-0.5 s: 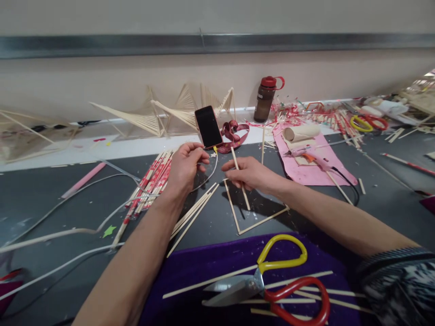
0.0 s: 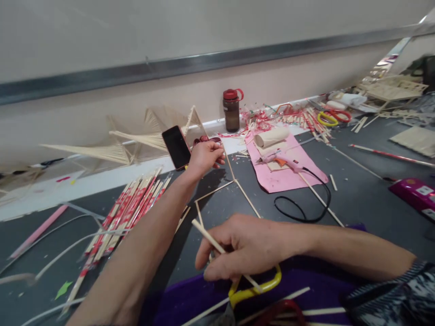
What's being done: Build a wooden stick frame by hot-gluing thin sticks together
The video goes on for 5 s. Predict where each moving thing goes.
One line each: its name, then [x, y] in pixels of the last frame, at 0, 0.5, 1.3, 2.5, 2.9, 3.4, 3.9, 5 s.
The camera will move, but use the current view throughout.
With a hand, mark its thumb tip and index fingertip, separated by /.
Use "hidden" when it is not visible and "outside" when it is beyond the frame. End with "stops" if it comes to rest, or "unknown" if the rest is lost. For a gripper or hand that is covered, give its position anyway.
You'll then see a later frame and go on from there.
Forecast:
short wooden stick: [226, 255] [227, 251] [238, 212] [237, 215] [238, 209] [258, 183] [278, 162] [199, 219]
left hand: [225, 151]/[224, 154] [225, 142]/[225, 149] [212, 271]/[215, 262] [197, 261]/[197, 262] [195, 268]/[190, 277] [217, 210]/[208, 209] [219, 148]/[220, 141] [202, 247]/[205, 251]
right hand: [209, 283]/[201, 276] [216, 276]/[212, 273] [224, 222]/[219, 220] [227, 224]/[226, 225] [229, 217]/[227, 219] [243, 198]/[237, 197] [261, 175]/[252, 175] [229, 236]/[224, 238]

